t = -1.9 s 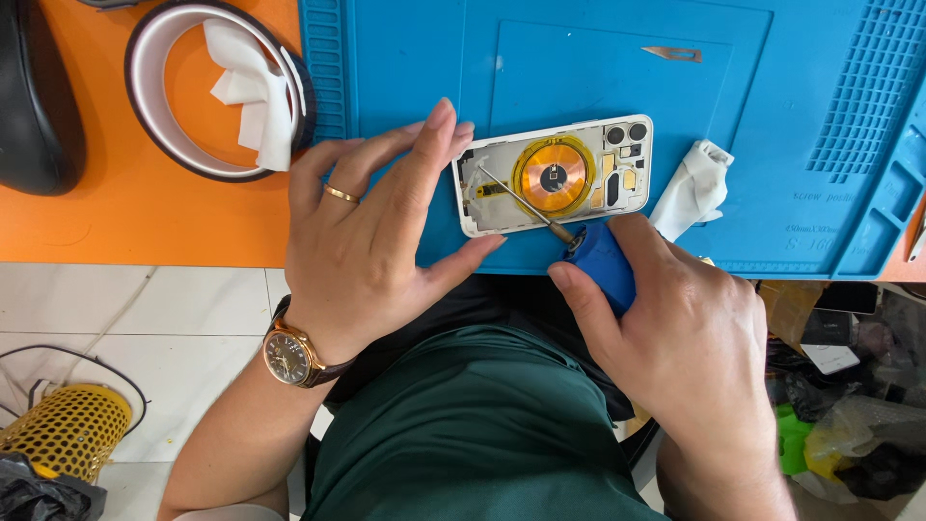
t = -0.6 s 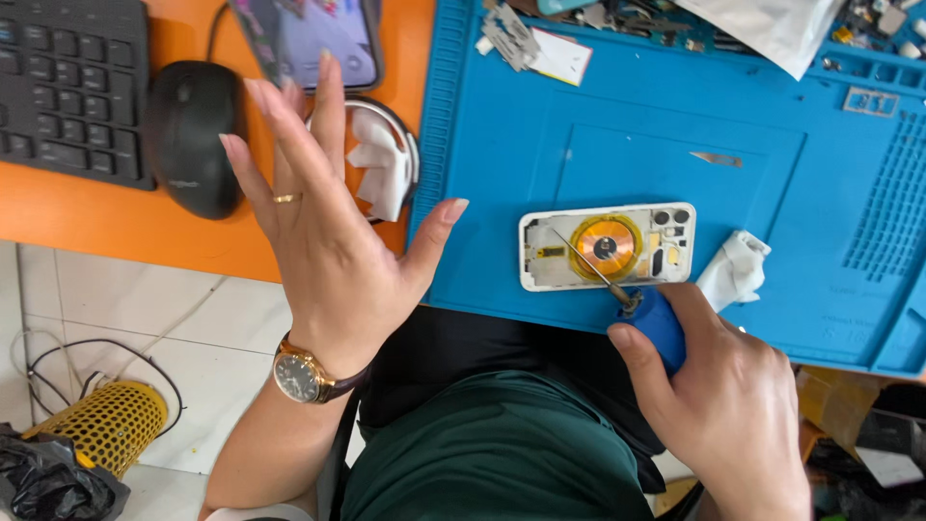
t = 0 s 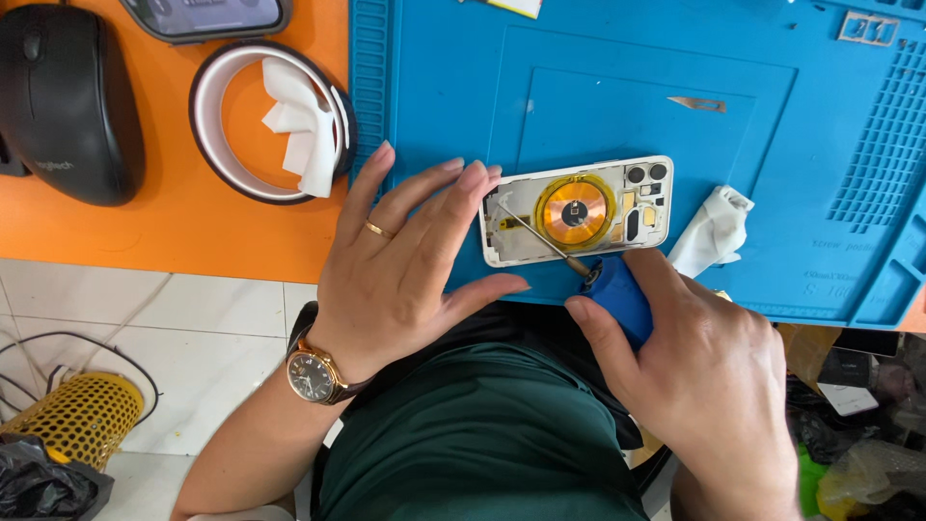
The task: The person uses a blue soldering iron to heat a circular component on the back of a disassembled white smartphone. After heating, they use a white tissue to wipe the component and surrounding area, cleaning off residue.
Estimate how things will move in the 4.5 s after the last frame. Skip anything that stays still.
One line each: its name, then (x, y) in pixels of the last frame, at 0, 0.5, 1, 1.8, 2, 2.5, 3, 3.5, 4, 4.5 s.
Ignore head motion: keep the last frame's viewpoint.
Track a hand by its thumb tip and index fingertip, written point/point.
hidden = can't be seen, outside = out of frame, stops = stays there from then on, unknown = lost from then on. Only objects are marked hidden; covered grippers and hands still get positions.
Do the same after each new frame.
left hand: (536, 282)/(482, 191) (519, 276)/(440, 156) (519, 274)/(438, 154) (518, 275)/(443, 155) (517, 273)/(443, 155) (517, 276)/(447, 156) (518, 277)/(445, 158) (520, 280)/(440, 151) (527, 275)/(445, 160) (528, 272)/(445, 154)
right hand: (579, 309)/(629, 278) (581, 309)/(630, 281) (577, 318)/(629, 292) (575, 325)/(625, 297) (577, 324)/(626, 296) (571, 325)/(621, 300) (578, 312)/(627, 287) (576, 314)/(628, 301) (569, 321)/(626, 287) (570, 315)/(632, 295)

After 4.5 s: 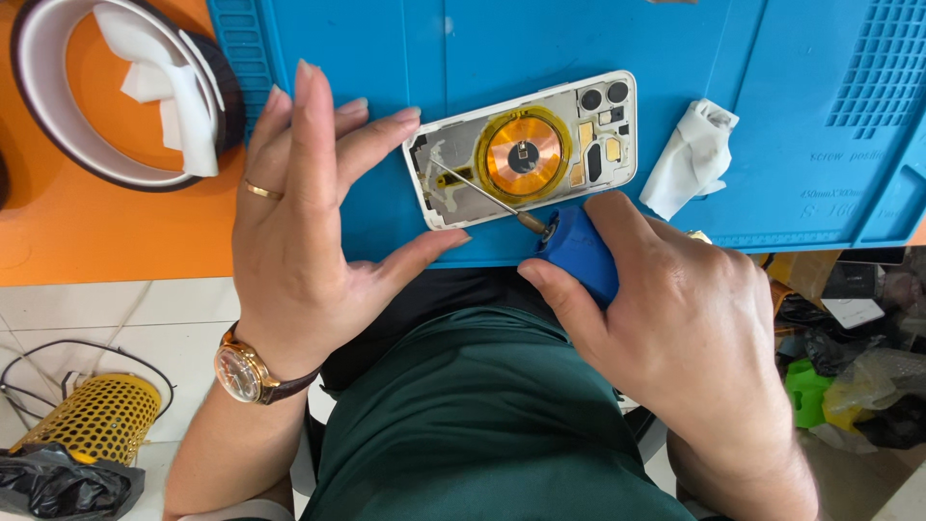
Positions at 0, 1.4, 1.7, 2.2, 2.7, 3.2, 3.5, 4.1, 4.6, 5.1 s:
blue soldering iron tool: (580, 252) (660, 230) (659, 229) (657, 227) (642, 229) (629, 227) (626, 228) (673, 245) outside outside
left hand: (476, 234)/(318, 103) (474, 226)/(437, 151) (475, 225)/(435, 150) (474, 222)/(434, 150) (472, 220)/(436, 149) (476, 225)/(436, 150) (474, 225)/(434, 151) (486, 231)/(460, 141) (462, 234)/(446, 169) (437, 241)/(392, 194)
right hand: (527, 277)/(598, 245) (613, 241)/(675, 187) (613, 240)/(671, 184) (609, 241)/(668, 190) (591, 242)/(661, 216) (578, 245)/(648, 222) (576, 246)/(645, 221) (651, 279)/(670, 211) outside (802, 198)/(832, 147)

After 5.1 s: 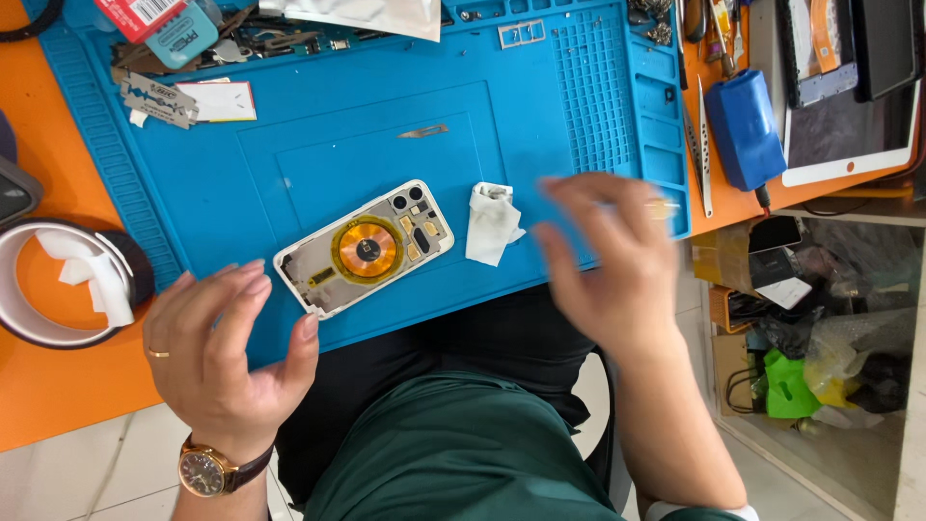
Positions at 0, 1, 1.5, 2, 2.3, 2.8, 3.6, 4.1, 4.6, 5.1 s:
crumpled white tissue: (492, 223) hidden hidden (306, 269) (320, 227) (329, 238) (314, 243) (307, 256) (300, 270) (307, 262)
left hand: (307, 322)/(260, 296) (283, 350)/(247, 328) (225, 329)/(205, 298) (202, 314)/(226, 262) (209, 311)/(225, 262) (209, 307)/(214, 259) (209, 311)/(238, 265) (218, 313)/(234, 267) (214, 314)/(234, 270) (208, 314)/(230, 266)

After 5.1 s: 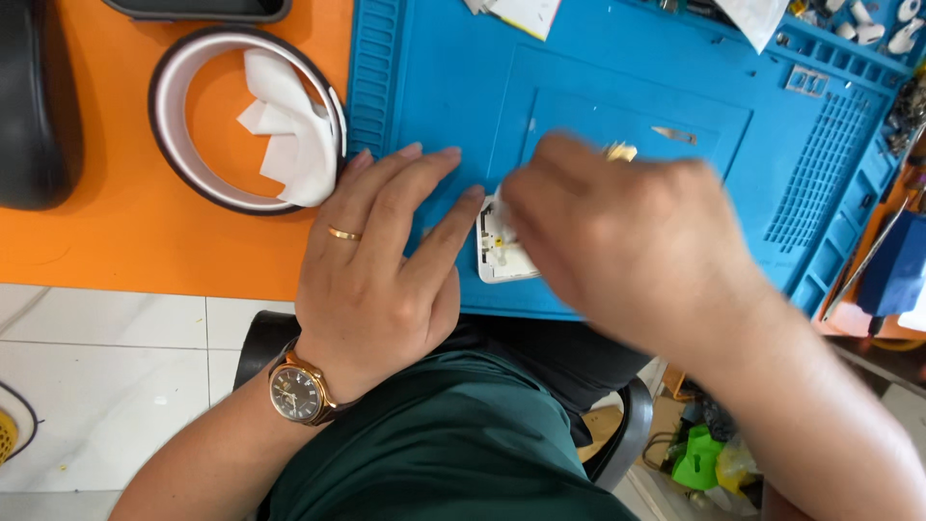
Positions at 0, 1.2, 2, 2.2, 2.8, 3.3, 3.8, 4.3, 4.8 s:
crumpled white tissue: (502, 214) (491, 240) (518, 258) (526, 259) (512, 246) (524, 255) (540, 261) (539, 260) (526, 254)
left hand: (437, 238)/(481, 197) (419, 235)/(489, 197) (424, 238)/(494, 197) (431, 237)/(500, 195) (446, 236)/(507, 199) (448, 235)/(508, 195) (433, 236)/(515, 199) (426, 235)/(514, 199) (439, 234)/(515, 200)
right hand: (508, 207)/(539, 221) (499, 245)/(515, 237) (526, 261)/(535, 253) (537, 261)/(551, 265) (524, 248)/(538, 253) (536, 265)/(554, 259) (551, 265)/(565, 272) (550, 264)/(561, 263) (540, 258)/(559, 270)

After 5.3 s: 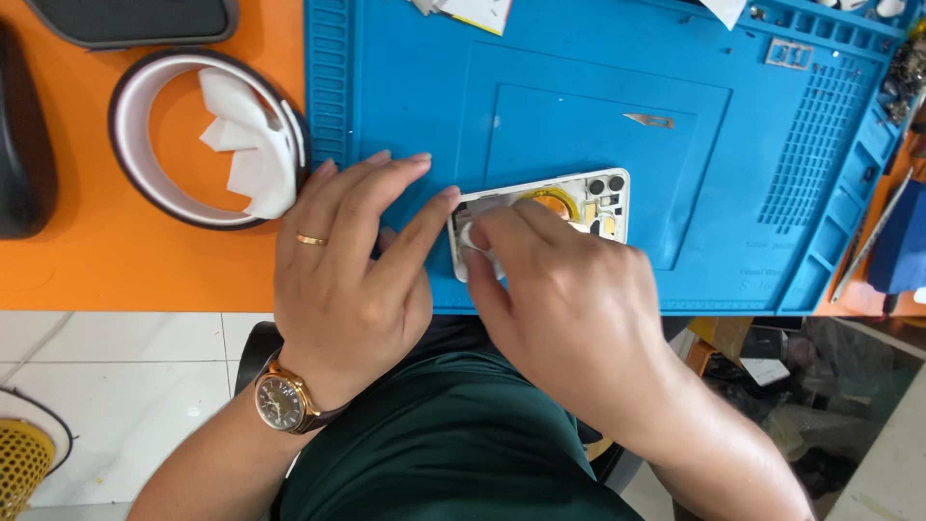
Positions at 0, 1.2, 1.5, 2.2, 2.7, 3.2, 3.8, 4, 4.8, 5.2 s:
crumpled white tissue: (472, 242) (466, 230) (484, 188) (465, 199) (459, 185) (452, 191) (640, 154) (540, 209) (527, 236) (505, 242)
left hand: (389, 234)/(456, 199) (390, 233)/(443, 195) (396, 237)/(446, 197) (378, 241)/(409, 166) (369, 236)/(391, 168) (376, 236)/(414, 165) (386, 234)/(436, 191) (385, 230)/(442, 187) (373, 233)/(454, 193) (385, 234)/(453, 195)
right hand: (477, 250)/(490, 255) (464, 222)/(488, 244) (477, 206)/(492, 198) (476, 204)/(488, 208) (471, 198)/(481, 195) (464, 206)/(474, 199) (659, 163)/(694, 135) (551, 214)/(558, 192) (542, 235)/(537, 230) (501, 227)/(507, 242)

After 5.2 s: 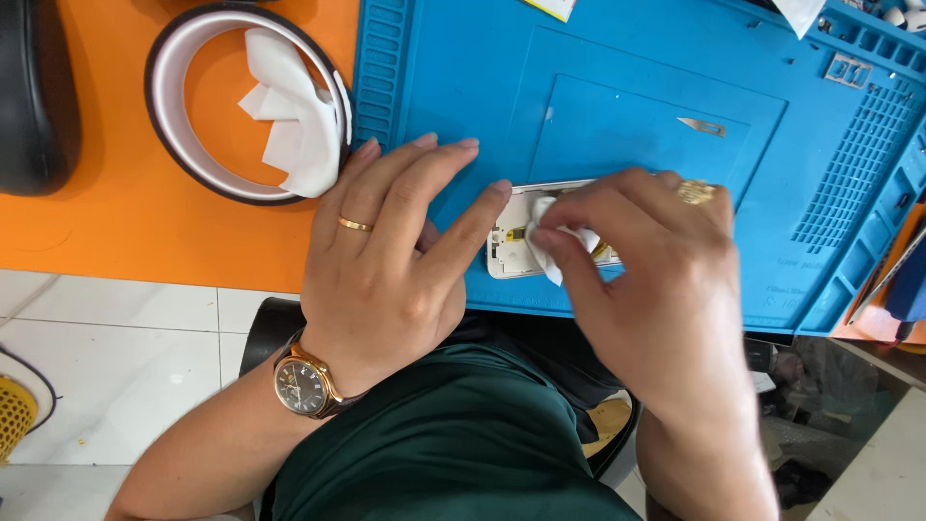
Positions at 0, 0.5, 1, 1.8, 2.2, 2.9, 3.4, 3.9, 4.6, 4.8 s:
crumpled white tissue: (551, 243) (536, 272) (529, 274) (517, 268) (520, 269) (505, 248) (498, 257) stops
left hand: (432, 225)/(506, 189) (421, 221)/(509, 185) (425, 228)/(510, 188) (445, 227)/(508, 188) (432, 220)/(504, 187) (445, 218)/(504, 187) (451, 216)/(502, 187) (435, 217)/(491, 195) (427, 221)/(488, 189) (421, 216)/(491, 190)
right hand: (548, 227)/(553, 243) (538, 251)/(545, 270) (542, 254)/(547, 274) (543, 247)/(542, 256) (545, 252)/(547, 266) (526, 219)/(523, 224) (518, 233)/(516, 239) (517, 238)/(522, 248) (524, 233)/(530, 246) (515, 233)/(525, 251)

